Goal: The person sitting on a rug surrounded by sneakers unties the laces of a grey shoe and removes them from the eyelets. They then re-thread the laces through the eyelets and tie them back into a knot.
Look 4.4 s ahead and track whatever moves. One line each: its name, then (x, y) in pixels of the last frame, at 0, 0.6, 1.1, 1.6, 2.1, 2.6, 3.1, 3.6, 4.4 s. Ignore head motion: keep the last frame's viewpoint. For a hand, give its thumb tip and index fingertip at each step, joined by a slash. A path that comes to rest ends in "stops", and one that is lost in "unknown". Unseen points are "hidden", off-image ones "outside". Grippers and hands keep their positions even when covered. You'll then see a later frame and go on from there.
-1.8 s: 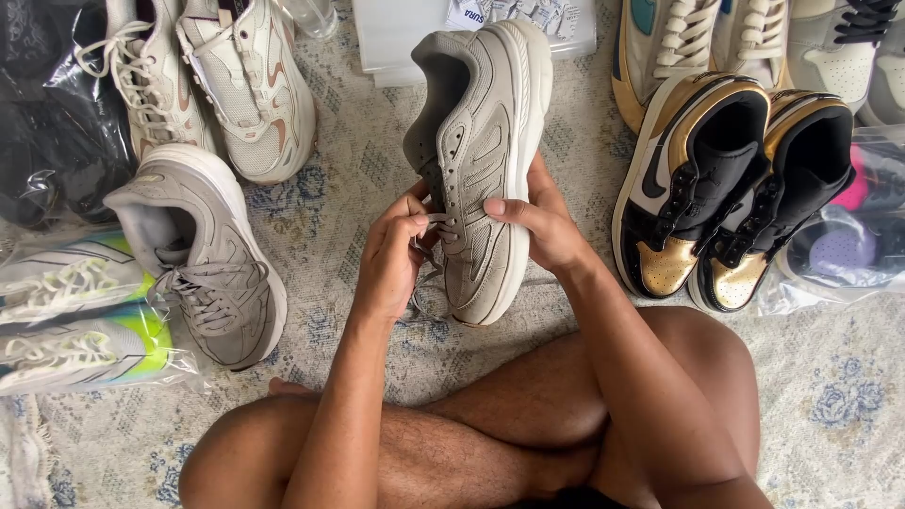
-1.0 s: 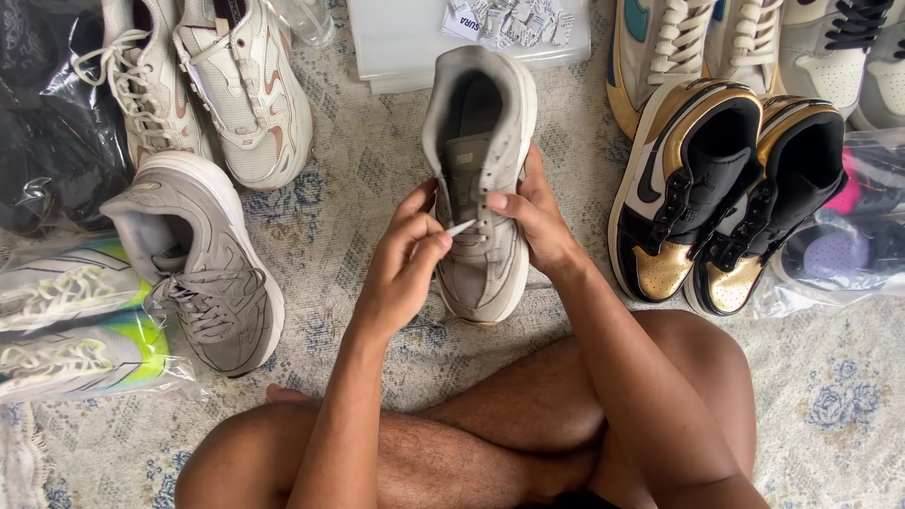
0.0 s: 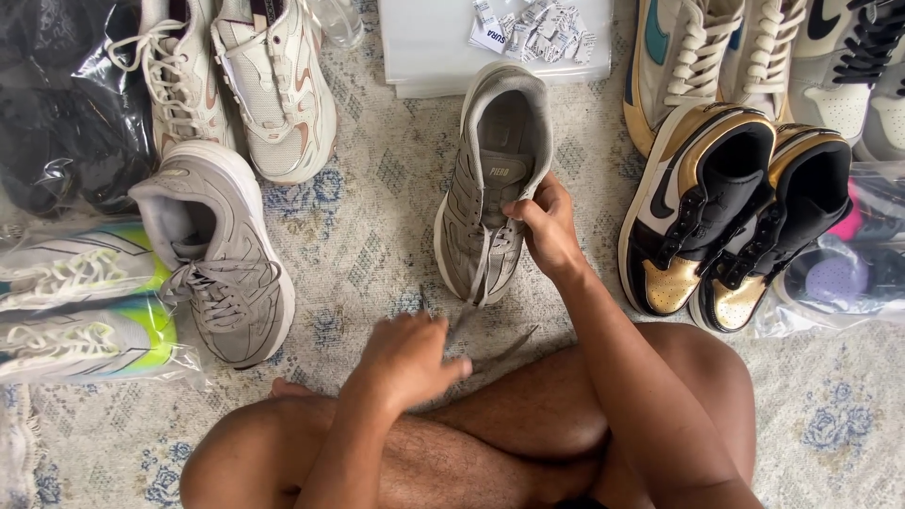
grey sneaker: (495, 187) (481, 198) stops
grey shoelace: (474, 290) (476, 254) (473, 249) (470, 247) (480, 245) (478, 251) (484, 276) (493, 298) (465, 287)
left hand: (462, 370)/(431, 354) (477, 259)/(468, 262) (468, 256)/(463, 268) (456, 247)/(459, 264) (443, 243)/(440, 257) (411, 243)/(411, 261) (363, 281)/(360, 297) (364, 335)/(367, 339) (430, 338)/(437, 344)
right hand: (509, 212)/(509, 178) (486, 218)/(496, 177) (486, 248)/(508, 277) (475, 258)/(489, 268) (536, 253)/(547, 279) (537, 255)/(548, 292) (548, 321)/(560, 360) (611, 346)/(620, 379) (465, 278)/(484, 240)

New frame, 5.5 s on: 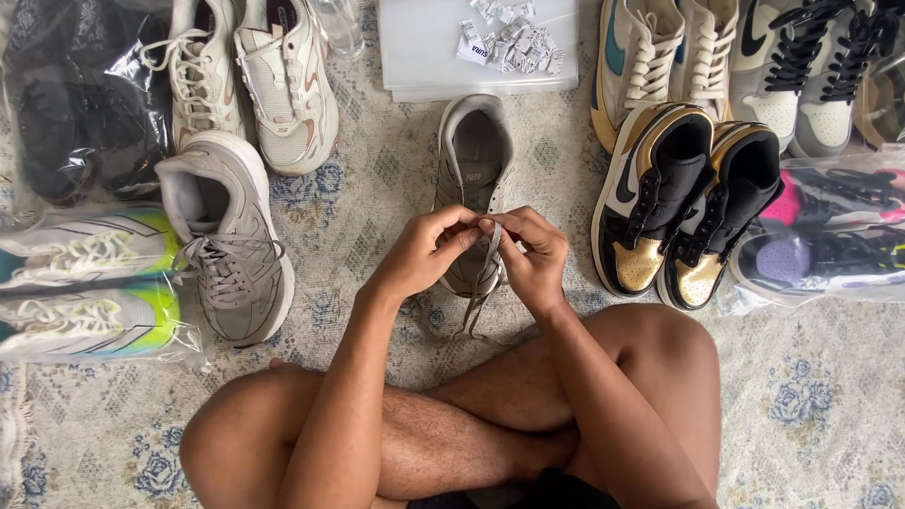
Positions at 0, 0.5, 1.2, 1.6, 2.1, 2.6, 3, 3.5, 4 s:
grey shoelace: (482, 233) (476, 232) (475, 233) (464, 235) (476, 235) (471, 237) (470, 237) (469, 232) (469, 220)
left hand: (479, 235)/(489, 228) (441, 238)/(446, 231) (443, 243)/(444, 241) (400, 262)/(402, 259) (468, 243)/(470, 243) (421, 259)/(420, 259) (381, 280)/(387, 288) (404, 250)/(407, 215) (455, 227)/(459, 232)
right hand: (484, 222)/(483, 218) (488, 226)/(489, 223) (493, 221)/(492, 219) (494, 223)/(494, 223) (477, 234)/(480, 231) (501, 215)/(502, 216) (515, 211)/(513, 215) (498, 220)/(499, 226) (485, 228)/(490, 201)

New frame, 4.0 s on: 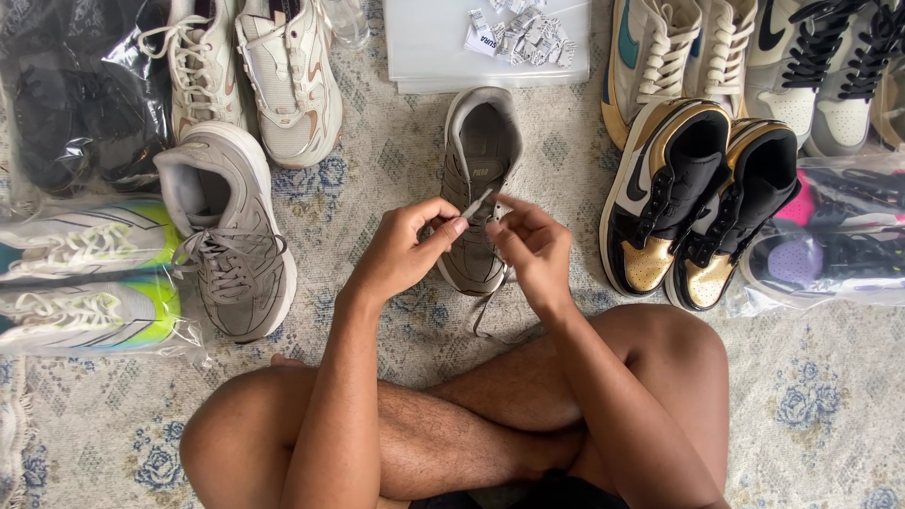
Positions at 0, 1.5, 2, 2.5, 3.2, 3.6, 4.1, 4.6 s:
grey shoelace: (475, 219) (507, 236) (503, 233) (504, 232) (499, 232) (498, 233) (488, 236) (476, 230)
left hand: (462, 226)/(465, 231) (490, 238)/(499, 215) (490, 227)/(500, 214) (486, 221)/(502, 209) (489, 225)/(500, 220) (486, 229)/(489, 225) (463, 229)/(465, 229) (407, 227)/(411, 225)
right hand: (491, 227)/(497, 200) (527, 214)/(533, 210) (522, 218)/(528, 216) (521, 215)/(527, 211) (498, 217)/(511, 213) stops

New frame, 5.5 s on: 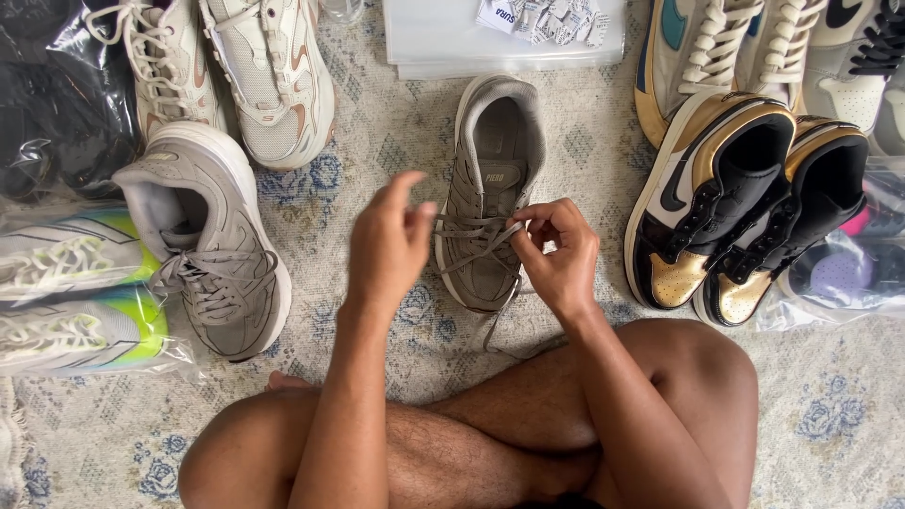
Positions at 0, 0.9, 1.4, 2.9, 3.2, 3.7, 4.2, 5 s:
grey shoelace: (485, 239) (510, 228) (506, 230) stops
left hand: (425, 203)/(419, 176) (501, 217)/(504, 207) (503, 219)/(498, 213) (470, 212)/(477, 209) (470, 213)/(482, 203) (474, 217)/(482, 209) (481, 215)/(486, 210) (482, 220)/(486, 214)
right hand: (513, 222)/(521, 220) (529, 216)/(533, 204) (516, 221)/(523, 225) (606, 160)/(629, 212) (636, 157)/(646, 205) (645, 155)/(649, 201) (634, 163)/(639, 206) (545, 202)/(561, 216)

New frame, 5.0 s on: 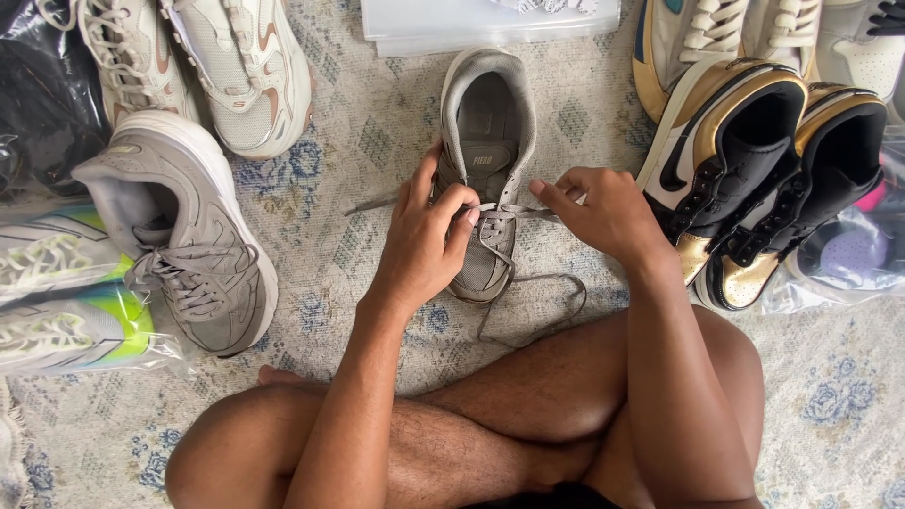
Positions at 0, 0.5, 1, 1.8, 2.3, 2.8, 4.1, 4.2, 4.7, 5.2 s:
grey sneaker: (484, 177) (484, 176) (488, 178) (490, 176) (489, 176) (488, 176) (479, 129) (484, 129) (461, 177) (495, 222)
grey shoelace: (495, 218) (497, 219) (497, 220) (492, 219) (499, 220) (494, 229) (494, 215) (494, 215) (501, 246) (499, 278)
left hand: (474, 213)/(478, 206) (490, 206)/(492, 198) (488, 210)/(483, 207) (465, 206)/(462, 206) (490, 209)/(494, 202) (482, 187)/(434, 143) (458, 214)/(401, 151) (459, 211)/(408, 151) (464, 203)/(388, 102) (465, 213)/(469, 154)
right hand: (541, 191)/(560, 205) (514, 214)/(521, 205) (507, 214)/(517, 207) (511, 213)/(519, 208) (515, 213)/(514, 200) (514, 186)/(524, 180) (507, 181)/(494, 176) (511, 187)/(494, 177) (552, 193)/(530, 163) (539, 201)/(515, 162)

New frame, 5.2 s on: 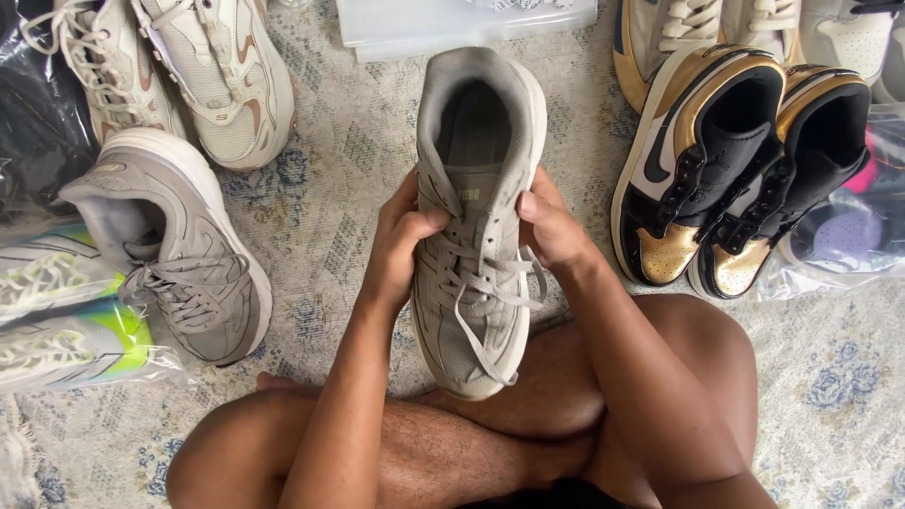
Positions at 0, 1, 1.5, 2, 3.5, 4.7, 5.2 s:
grey sneaker: (477, 223) (496, 184) (491, 202) (483, 215) (459, 236) (414, 210) (409, 211)
grey shoelace: (484, 280) (479, 279) (511, 273) (497, 280) (489, 275) (474, 233) (459, 232)
left hand: (444, 216)/(448, 157) (429, 209)/(424, 161) (502, 256)/(486, 244) (485, 267)/(453, 276) (412, 188)/(337, 128) (416, 197)/(349, 138) (406, 192)/(345, 146)
right hand: (521, 200)/(497, 162) (518, 207)/(529, 138) (557, 149)/(505, 131) (533, 166)/(488, 149) (503, 163)/(458, 169) (598, 169)/(545, 107) (574, 140)/(515, 125)

